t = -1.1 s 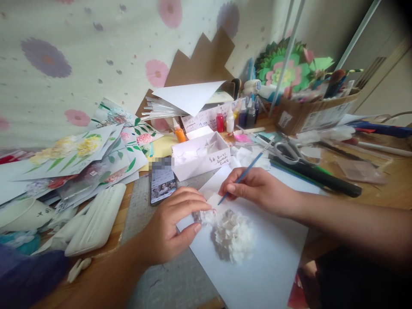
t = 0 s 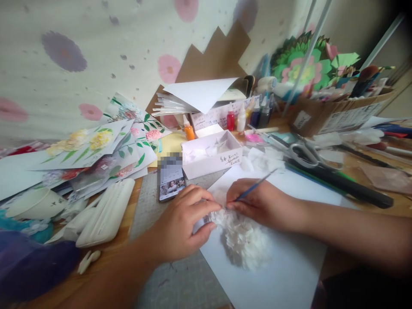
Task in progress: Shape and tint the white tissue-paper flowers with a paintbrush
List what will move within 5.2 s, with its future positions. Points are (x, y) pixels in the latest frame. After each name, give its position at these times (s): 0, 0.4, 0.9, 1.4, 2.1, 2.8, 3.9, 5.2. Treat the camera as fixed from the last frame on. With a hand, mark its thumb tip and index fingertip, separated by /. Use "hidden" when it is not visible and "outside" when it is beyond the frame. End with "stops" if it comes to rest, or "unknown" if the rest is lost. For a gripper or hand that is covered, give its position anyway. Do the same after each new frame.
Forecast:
blue paintbrush: (252, 188) (254, 180) (323, 146) (300, 155) (258, 183) (251, 180) (250, 184) (277, 167)
white tissue-paper square: hidden hidden hidden (274, 162) (228, 209) (225, 200) (224, 206) hidden
right hand: (230, 206)/(230, 208) (232, 196)/(233, 202) (287, 157)/(288, 164) (284, 166)/(282, 169) (237, 199)/(235, 203) (230, 200)/(233, 203) (228, 205)/(230, 207) (248, 189)/(250, 191)

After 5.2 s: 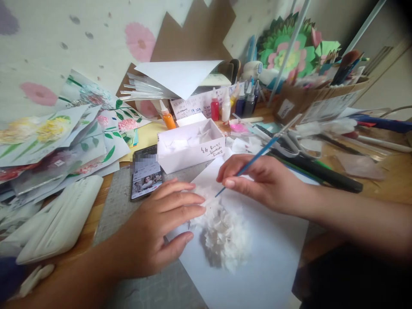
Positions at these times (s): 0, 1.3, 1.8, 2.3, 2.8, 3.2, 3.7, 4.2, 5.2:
blue paintbrush: (256, 158) (259, 174) (262, 159) (238, 156) (232, 175) (218, 169) (287, 141) (283, 145) (239, 182)
white tissue-paper square: (210, 192) (210, 192) (210, 192) (208, 208) (201, 204) (203, 206) hidden hidden hidden
white tissue-paper square: hidden hidden hidden hidden hidden hidden hidden (250, 157) (199, 216)
left hand: (187, 229)/(206, 214) (189, 229)/(209, 212) (185, 223)/(205, 211) (184, 221)/(200, 215) (184, 223)/(203, 214) (185, 222)/(204, 212) (189, 237)/(211, 224) (185, 223)/(202, 220) (186, 223)/(198, 225)
right hand: (223, 183)/(227, 185) (233, 200)/(236, 202) (228, 184)/(229, 189) (206, 184)/(212, 193) (204, 208)/(207, 207) (201, 198)/(207, 201) (256, 158)/(258, 162) (264, 159)/(263, 163) (211, 209)/(210, 215)

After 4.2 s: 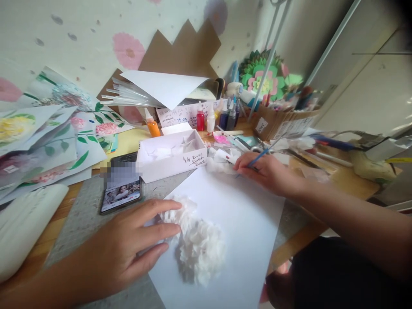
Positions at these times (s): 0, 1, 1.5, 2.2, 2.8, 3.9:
blue paintbrush: (256, 159) (211, 194) (218, 239) (309, 165) outside (221, 182)
white tissue-paper square: (229, 168) (174, 229) (171, 230) hidden hidden hidden
left hand: (161, 237)/(179, 233) (162, 237)/(174, 239) (162, 236)/(175, 240) (151, 216)/(171, 201) (192, 252)/(191, 206) (166, 231)/(182, 224)
right hand: (241, 170)/(240, 174) (185, 221)/(184, 227) (174, 247)/(177, 243) (260, 180)/(259, 185) (386, 207)/(335, 197) (197, 199)/(199, 205)

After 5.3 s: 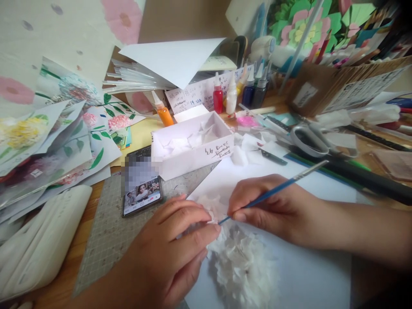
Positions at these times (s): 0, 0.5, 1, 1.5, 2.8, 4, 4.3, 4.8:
blue paintbrush: (274, 191) (275, 186) (335, 135) (285, 160) (269, 191) (281, 203) (283, 201) (342, 104)
white tissue-paper square: hidden hidden hidden (240, 155) (208, 211) (215, 217) (214, 215) hidden
left hand: (198, 244)/(220, 233) (199, 251)/(220, 238) (202, 246)/(222, 232) (201, 241)/(219, 227) (199, 244)/(217, 232) (201, 256)/(222, 237) (199, 256)/(220, 236) unknown
right hand: (237, 216)/(234, 222) (236, 212)/(236, 217) (271, 157)/(269, 159) (254, 169)/(251, 172) (223, 230)/(221, 230) (234, 230)/(231, 233) (228, 233)/(228, 235) (286, 135)/(287, 139)

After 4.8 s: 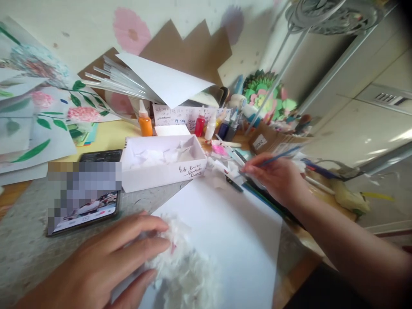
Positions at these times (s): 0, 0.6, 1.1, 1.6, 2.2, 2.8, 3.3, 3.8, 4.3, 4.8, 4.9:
blue paintbrush: (276, 157) (243, 182) (246, 227) (219, 206) (221, 208) (282, 158) (265, 155) (265, 157) (208, 205) (211, 198) (207, 199)
white tissue-paper square: hidden (216, 176) (161, 238) (169, 238) (164, 246) hidden hidden hidden hidden hidden hidden
white tissue-paper square: hidden hidden hidden hidden hidden hidden (238, 174) (233, 170) (169, 240) (170, 250) (169, 248)
right hand: (245, 169)/(245, 172) (223, 189)/(222, 192) (185, 256)/(183, 258) (184, 237)/(186, 243) (173, 252)/(178, 251) (235, 175)/(236, 178) (245, 169)/(243, 171) (242, 167)/(242, 170) (170, 242)/(180, 239) (182, 224)/(191, 227) (180, 224)/(189, 227)

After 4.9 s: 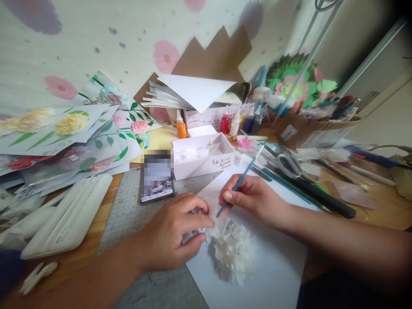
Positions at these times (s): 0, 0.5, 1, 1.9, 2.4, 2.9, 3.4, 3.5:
blue paintbrush: (241, 179) (242, 189) (244, 180) outside (309, 203) (249, 178) (238, 178) (237, 176)
left hand: (203, 233)/(215, 230) (202, 233)/(217, 228) (195, 214)/(206, 214) (221, 265)/(213, 216) (214, 230)/(217, 201) (203, 228)/(208, 208) (197, 225)/(205, 208) (197, 224)/(205, 209)
right hand: (224, 195)/(229, 200) (219, 210)/(221, 211) (223, 202)/(226, 204) outside (288, 213)/(279, 214) (233, 186)/(240, 193) (223, 192)/(229, 198) (222, 193)/(228, 198)

